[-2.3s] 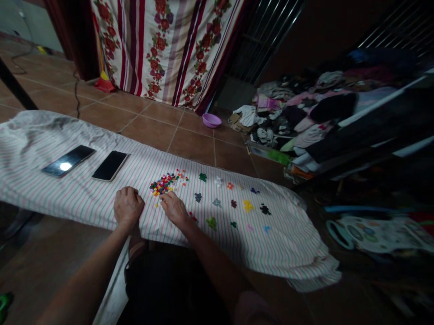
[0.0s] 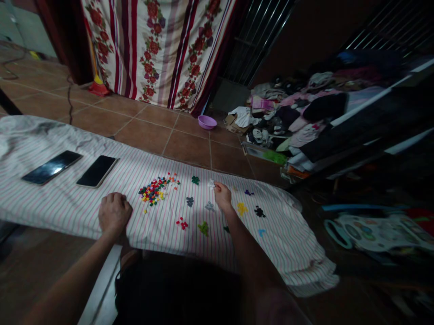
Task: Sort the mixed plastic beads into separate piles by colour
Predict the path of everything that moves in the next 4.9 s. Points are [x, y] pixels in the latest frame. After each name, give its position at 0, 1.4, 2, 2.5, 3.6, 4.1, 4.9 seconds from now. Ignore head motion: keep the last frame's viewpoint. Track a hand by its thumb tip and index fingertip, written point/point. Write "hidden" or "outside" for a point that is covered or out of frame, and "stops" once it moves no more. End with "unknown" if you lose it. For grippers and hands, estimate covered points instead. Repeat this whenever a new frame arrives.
white bead: hidden [159, 201] [202, 183] [201, 183] hidden hidden hidden
orange bead: hidden hidden hidden hidden [177, 188] [220, 187] [225, 188]
right hand: [218, 189]/[214, 184] [162, 206]/[157, 202] [203, 185]/[199, 181] [202, 184]/[198, 180] [177, 190]/[174, 187] [219, 188]/[215, 186] [223, 190]/[221, 187]

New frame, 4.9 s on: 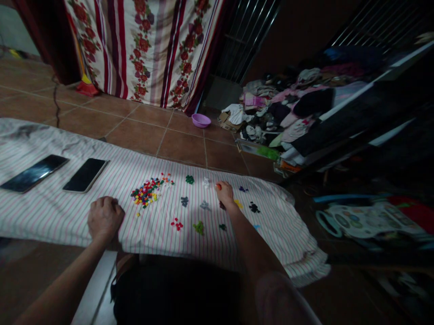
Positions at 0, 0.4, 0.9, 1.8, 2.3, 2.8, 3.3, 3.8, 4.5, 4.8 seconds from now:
tan bead: hidden hidden hidden [161, 192] [193, 184] [233, 187] [231, 186] [233, 187] hidden hidden
right hand: [217, 188]/[215, 185] [222, 185]/[219, 182] [212, 188]/[208, 185] [162, 195]/[158, 194] [193, 188]/[190, 186] [235, 188]/[231, 186] [230, 187]/[229, 184] [236, 188]/[232, 183] [176, 186]/[172, 186] [170, 189]/[167, 187]

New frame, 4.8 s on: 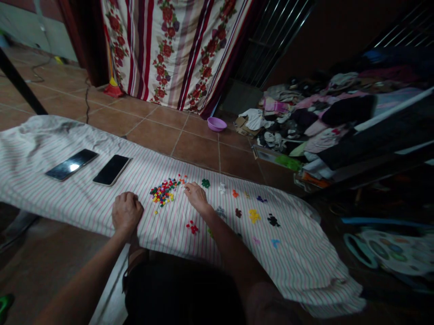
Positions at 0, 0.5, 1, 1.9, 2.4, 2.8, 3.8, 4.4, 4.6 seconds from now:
white bead: [184, 187] [219, 183] [225, 185] hidden hidden hidden hidden hidden hidden
white bead: hidden hidden hidden [181, 182] [206, 180] [219, 184] hidden hidden hidden
tan bead: hidden hidden hidden hidden hidden hidden [184, 181] [193, 182] [218, 182]
right hand: [186, 191]/[183, 189] [219, 184]/[216, 183] [229, 187]/[223, 184] [183, 188]/[179, 187] [208, 182]/[204, 180] [220, 186]/[216, 185] [187, 185]/[185, 185] [194, 183]/[191, 182] [218, 185]/[215, 182]

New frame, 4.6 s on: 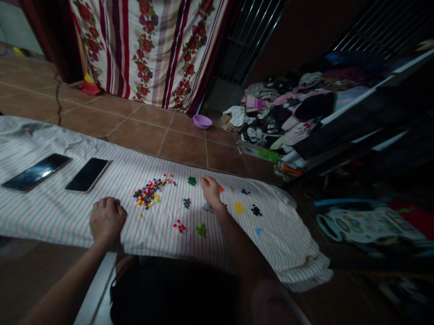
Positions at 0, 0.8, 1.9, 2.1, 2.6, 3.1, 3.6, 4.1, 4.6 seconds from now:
tan bead: [203, 179] [232, 188] hidden hidden hidden hidden hidden hidden hidden
dark green bead: hidden hidden [175, 183] [180, 180] [195, 177] [195, 180] hidden hidden hidden
red bead: hidden hidden hidden hidden hidden hidden hidden [173, 181] [185, 188]
right hand: [204, 181]/[201, 179] [234, 191]/[230, 186] [177, 186]/[174, 183] [183, 183]/[179, 180] [198, 178]/[193, 175] [199, 181]/[195, 172] [197, 177]/[192, 172] [173, 183]/[173, 183] [186, 192]/[182, 191]

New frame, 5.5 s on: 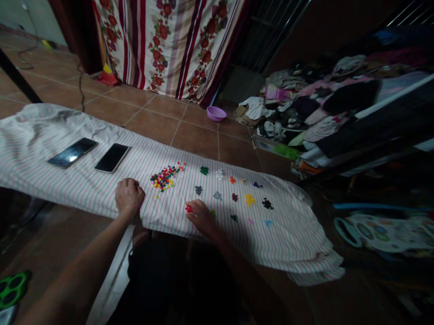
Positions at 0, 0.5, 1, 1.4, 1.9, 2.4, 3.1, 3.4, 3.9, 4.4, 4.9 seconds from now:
orange bead: hidden hidden [182, 168] [183, 168] [235, 176] hidden hidden hidden hidden hidden hidden
light blue bead: hidden hidden hidden hidden hidden hidden hidden hidden [192, 167] [259, 201] [271, 224]
right hand: [189, 213]/[185, 207] [187, 204]/[183, 201] [183, 171]/[181, 170] [185, 170]/[182, 170] [235, 176]/[231, 174] unknown

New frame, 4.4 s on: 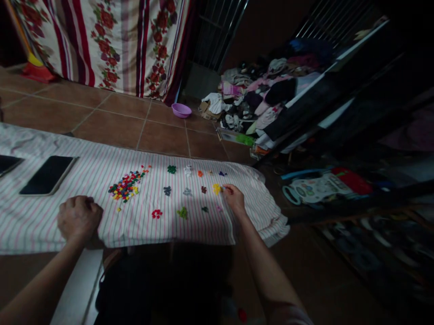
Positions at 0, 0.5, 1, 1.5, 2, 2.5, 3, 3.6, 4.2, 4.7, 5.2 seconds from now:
light blue bead: [223, 188] [236, 206] hidden hidden hidden hidden hidden hidden hidden hidden hidden
dark grey bead: hidden hidden hidden hidden [131, 178] [156, 177] [169, 187] hidden hidden hidden hidden
dark grey bead: hidden hidden hidden hidden hidden hidden hidden hidden [127, 180] [167, 181] hidden
right hand: [225, 191]/[222, 187] [240, 211]/[235, 205] [190, 196]/[185, 194] [136, 185]/[129, 185] [134, 181]/[130, 180] [156, 180]/[154, 177] [173, 192]/[168, 188] [150, 183]/[145, 182] [128, 180]/[126, 181] [169, 181]/[166, 182] [167, 181]/[160, 182]

